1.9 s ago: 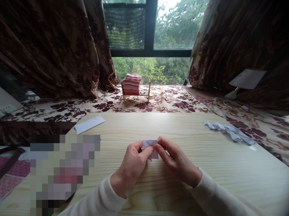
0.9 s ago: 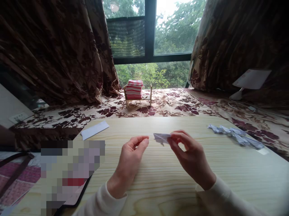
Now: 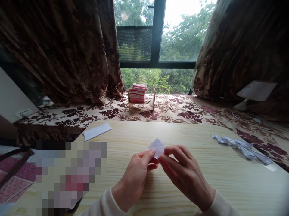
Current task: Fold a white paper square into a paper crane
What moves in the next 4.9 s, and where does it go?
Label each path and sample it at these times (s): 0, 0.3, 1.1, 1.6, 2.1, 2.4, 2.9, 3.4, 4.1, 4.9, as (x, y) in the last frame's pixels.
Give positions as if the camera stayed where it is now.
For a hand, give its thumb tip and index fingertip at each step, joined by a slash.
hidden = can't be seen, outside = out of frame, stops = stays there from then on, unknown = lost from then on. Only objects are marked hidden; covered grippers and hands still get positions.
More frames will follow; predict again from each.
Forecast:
partly folded white origami paper: (157, 147) (157, 147) (158, 148) (159, 146) (158, 146) (160, 145) (159, 148) (158, 149) (157, 153) (158, 159)
left hand: (159, 148)/(163, 155) (160, 149)/(162, 158) (160, 151)/(163, 162) (163, 154)/(165, 159) (161, 152)/(161, 161) (161, 152)/(157, 163) (161, 155)/(162, 161) (160, 155)/(160, 161) (160, 153)/(161, 153) (159, 153)/(164, 164)
right hand: (163, 159)/(158, 160) (163, 158)/(160, 161) (162, 155)/(166, 159) (163, 154)/(169, 153) (162, 154)/(165, 162) (162, 153)/(164, 162) (159, 155)/(154, 154) (159, 155)/(158, 160) (163, 152)/(161, 153) (165, 156)/(160, 155)

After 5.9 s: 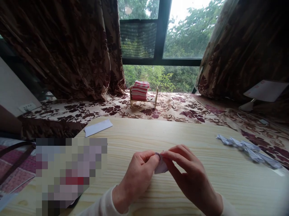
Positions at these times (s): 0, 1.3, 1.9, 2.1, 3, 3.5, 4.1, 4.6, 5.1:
partly folded white origami paper: (161, 163) (159, 164) (160, 162) (161, 163) (158, 163) (157, 157) (162, 161) (167, 167) (169, 157)
left hand: (161, 155)/(162, 169) (160, 151)/(165, 163) (163, 157)/(167, 167) (163, 158)/(167, 167) (160, 152)/(161, 165) (158, 150)/(161, 162) (163, 153)/(167, 165) (165, 161)/(165, 168) (166, 156)/(169, 158)
right hand: (166, 159)/(159, 156) (168, 162)/(156, 157) (168, 158)/(160, 156) (168, 161)/(159, 158) (169, 162)/(157, 157) (174, 152)/(166, 150) (168, 157)/(168, 164) (170, 154)/(170, 160) (173, 148)/(170, 154)

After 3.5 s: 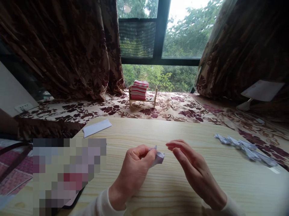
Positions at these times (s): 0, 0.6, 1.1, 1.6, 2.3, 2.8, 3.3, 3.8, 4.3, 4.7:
partly folded white origami paper: (157, 157) (161, 161) (166, 166) (168, 156) (160, 151) (160, 151) (163, 152) (166, 150) (162, 150) (164, 147)
left hand: (158, 149)/(160, 161) (163, 153)/(167, 164) (165, 160)/(164, 167) (166, 155)/(169, 158) (159, 154)/(156, 159) (158, 152)/(158, 162) (162, 154)/(163, 167) (167, 157)/(166, 168) (160, 153)/(159, 165) (161, 151)/(162, 158)
right hand: (173, 151)/(165, 150) (167, 157)/(168, 163) (170, 154)/(169, 160) (172, 147)/(169, 154) (167, 160)/(158, 155) (168, 159)/(161, 158) (168, 157)/(165, 158) (170, 155)/(168, 158) (171, 153)/(169, 154) (164, 150)/(160, 150)

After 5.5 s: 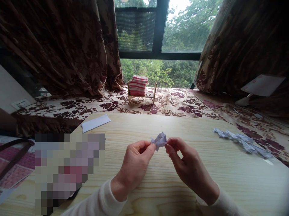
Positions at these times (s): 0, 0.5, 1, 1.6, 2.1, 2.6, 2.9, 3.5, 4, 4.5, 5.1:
partly folded white origami paper: (160, 140) (164, 142) (160, 142) (162, 148) (161, 153) (159, 153) (160, 155) (162, 154) (164, 157) (161, 145) (161, 146)
left hand: (156, 145)/(157, 154) (161, 148)/(163, 152) (156, 142)/(156, 146) (161, 146)/(165, 148) (158, 147)/(165, 151) (157, 146)/(162, 157) (157, 145)/(160, 157) (157, 146)/(160, 156) (162, 153)/(160, 161) (158, 145)/(157, 155) (159, 145)/(156, 159)
right hand: (166, 146)/(165, 148) (165, 144)/(162, 147) (162, 148)/(162, 141) (165, 149)/(162, 144) (164, 150)/(160, 150) (164, 153)/(156, 151) (163, 153)/(157, 152) (162, 149)/(162, 158) (166, 146)/(165, 153) (165, 150)/(162, 152) (165, 152)/(158, 153)

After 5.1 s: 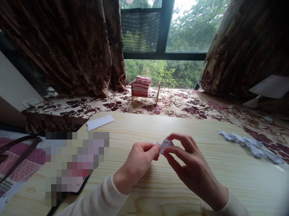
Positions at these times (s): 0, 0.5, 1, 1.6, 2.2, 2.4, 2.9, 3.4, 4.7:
left hand: (164, 145)/(160, 159) (164, 149)/(162, 161) (164, 150)/(165, 161) (165, 154)/(162, 167) (165, 151)/(162, 163) (164, 148)/(165, 159) (168, 151)/(166, 161) (169, 154)/(170, 167) (167, 152)/(164, 163)
right hand: (169, 152)/(163, 153) (169, 150)/(164, 152) (169, 149)/(165, 152) (170, 150)/(165, 153) (169, 148)/(171, 140) (166, 148)/(166, 145) (165, 148)/(164, 150) (169, 149)/(166, 153) (173, 147)/(169, 140)

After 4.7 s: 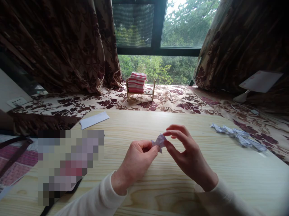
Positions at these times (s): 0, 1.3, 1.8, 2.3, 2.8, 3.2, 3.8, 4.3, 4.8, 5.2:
partly folded white origami paper: (159, 142) (160, 146) (160, 146) (160, 146) (158, 144) (157, 146) (161, 149) (162, 144) stops
left hand: (161, 146)/(159, 157) (161, 148)/(157, 157) (164, 147)/(166, 152) (162, 148)/(164, 152) (158, 148)/(164, 151) (159, 149)/(164, 154) (159, 143)/(158, 157) (159, 143)/(166, 150) (160, 144)/(168, 154) (159, 141)/(159, 155)
right hand: (167, 141)/(163, 135) (167, 144)/(160, 145) (167, 144)/(162, 143) (169, 144)/(162, 144) (163, 146)/(159, 145) (164, 147)/(159, 147) (165, 147)/(157, 147) (165, 144)/(162, 144) (166, 142)/(163, 148) (168, 138)/(165, 143)

